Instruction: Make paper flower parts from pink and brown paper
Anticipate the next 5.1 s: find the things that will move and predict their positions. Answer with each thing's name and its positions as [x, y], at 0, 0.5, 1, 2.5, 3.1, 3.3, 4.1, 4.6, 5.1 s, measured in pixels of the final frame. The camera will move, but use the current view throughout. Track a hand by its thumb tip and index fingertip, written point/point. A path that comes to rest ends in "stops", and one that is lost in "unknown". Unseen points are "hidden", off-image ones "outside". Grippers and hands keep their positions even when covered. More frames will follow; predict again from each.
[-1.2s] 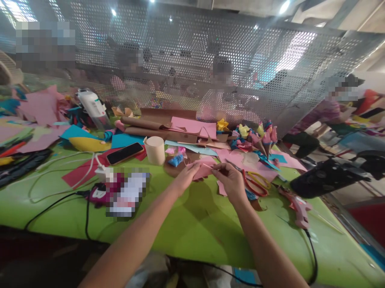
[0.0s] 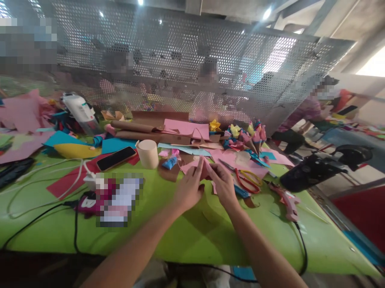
pink hot glue gun: [288, 201] [288, 201] [288, 201] [288, 201] [288, 201] [288, 201] [288, 201] [310, 205] [244, 170]
folded pink paper triangle: [206, 169] [203, 172] [201, 173] [202, 175] [203, 174] [201, 173] [197, 163] stops
folded pink paper triangle: [190, 167] [190, 179] hidden hidden hidden hidden hidden hidden hidden
left hand: [201, 184]/[202, 157] [190, 169]/[193, 166] [198, 171]/[199, 175] [200, 170]/[200, 173] [197, 168]/[196, 170] [196, 166]/[192, 169] [189, 160]/[185, 161] [191, 164]/[187, 164] [192, 167]/[188, 167]
right hand: [207, 168]/[206, 171] [204, 170]/[207, 175] [201, 175]/[202, 178] [203, 171]/[206, 174] [205, 171]/[209, 174] [204, 170]/[208, 175] [290, 196]/[295, 196] [294, 205]/[300, 207] [241, 173]/[234, 177]

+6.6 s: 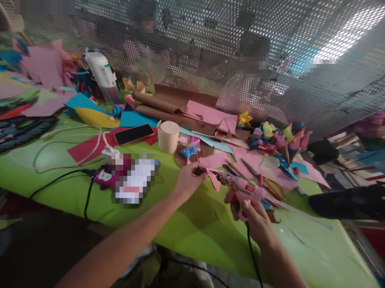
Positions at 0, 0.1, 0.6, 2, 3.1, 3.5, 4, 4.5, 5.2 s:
right hand: [242, 201]/[230, 202] [242, 200]/[230, 203] [239, 199]/[229, 202] [238, 200]/[230, 205] [239, 197]/[235, 210] [240, 196]/[237, 210] [238, 197]/[234, 208] [239, 196]/[234, 207] [244, 196]/[230, 200]

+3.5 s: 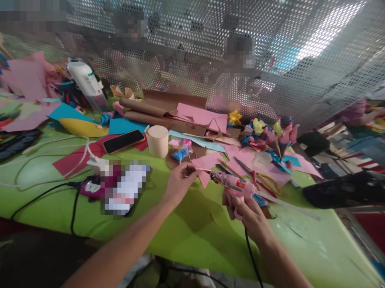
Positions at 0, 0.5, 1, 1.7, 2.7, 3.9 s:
right hand: [232, 196]/[232, 210] [231, 197]/[229, 208] [231, 196]/[229, 207] [236, 195]/[224, 201] [235, 195]/[229, 205] [236, 192]/[230, 205]

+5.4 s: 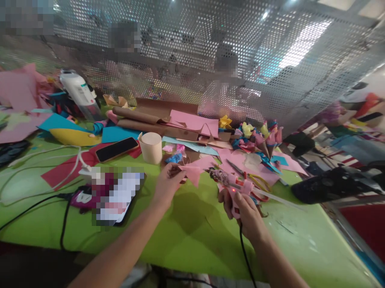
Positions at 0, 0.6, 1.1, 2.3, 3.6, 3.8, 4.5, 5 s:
pink hot glue gun: [233, 186] [319, 222] [302, 226] stops
folded pink paper triangle: [192, 172] [189, 168] [183, 168] [167, 160] [180, 169] stops
folded pink paper triangle: hidden [179, 180] [176, 181] [194, 169] [191, 171] [191, 170] [192, 171] [194, 168]
left hand: [188, 171]/[181, 171] [183, 168]/[174, 168] [177, 166]/[168, 166] [161, 161]/[156, 162] [180, 169]/[177, 170] stops
right hand: [233, 190]/[223, 203] [320, 208]/[299, 215] [329, 237]/[325, 256] [196, 176]/[200, 173] [187, 175]/[190, 177] stops

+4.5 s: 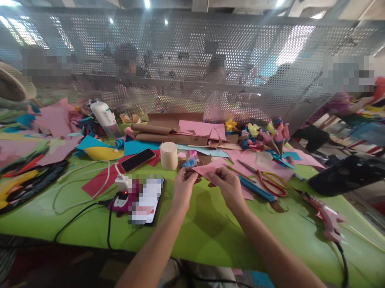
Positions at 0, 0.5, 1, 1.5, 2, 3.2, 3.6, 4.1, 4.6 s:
folded pink paper triangle: [200, 170] [201, 169] [203, 169] [204, 170] [206, 170] [209, 175] stops
folded pink paper triangle: [210, 170] [211, 168] [212, 167] [212, 170] [211, 174] [213, 179] stops
right hand: [208, 173]/[210, 177] [207, 172]/[209, 177] [209, 171]/[214, 174] [210, 171]/[214, 176] [211, 171]/[214, 167] [210, 173]/[210, 172] stops

